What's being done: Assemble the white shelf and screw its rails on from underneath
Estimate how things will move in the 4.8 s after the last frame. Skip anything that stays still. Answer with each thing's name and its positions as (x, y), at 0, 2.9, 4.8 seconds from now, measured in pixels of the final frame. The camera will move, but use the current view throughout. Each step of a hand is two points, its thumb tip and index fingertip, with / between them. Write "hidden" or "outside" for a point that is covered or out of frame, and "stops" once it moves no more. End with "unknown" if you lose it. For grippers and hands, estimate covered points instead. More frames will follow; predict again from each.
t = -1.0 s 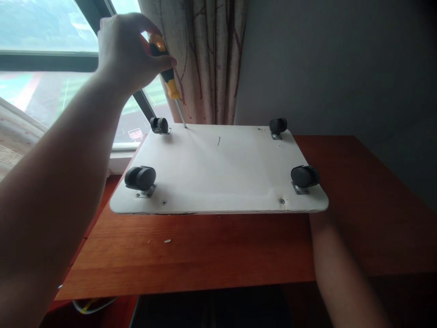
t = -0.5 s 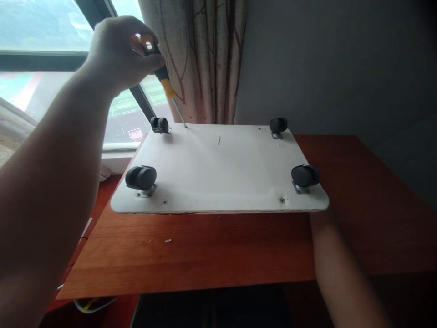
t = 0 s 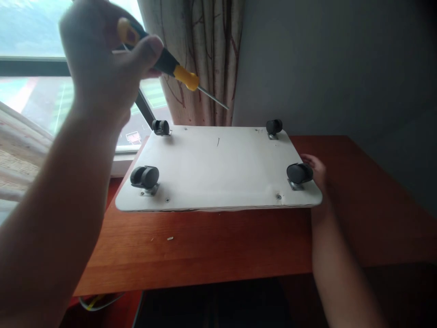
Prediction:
yellow and black screwdriver: (175, 69) (312, 162) (308, 162)
left hand: (159, 55)/(138, 35) (149, 149)/(154, 160) unknown
right hand: (310, 157)/(309, 155) (295, 159)/(295, 161) (292, 162)/(297, 163)

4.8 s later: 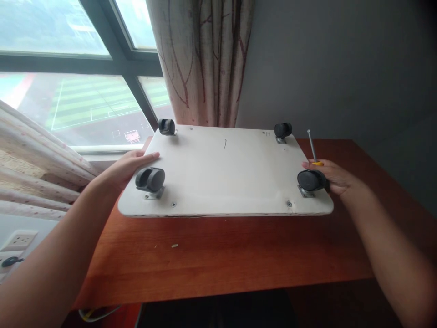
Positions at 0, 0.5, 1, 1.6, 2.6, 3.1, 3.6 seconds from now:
white shelf with casters and wavy rails: (225, 169) (226, 174) (226, 183) (228, 183) (227, 183) (219, 175) (245, 157)
yellow and black screwdriver: (318, 166) (330, 170) (347, 175) (326, 176) (318, 177) (309, 171) (278, 156)

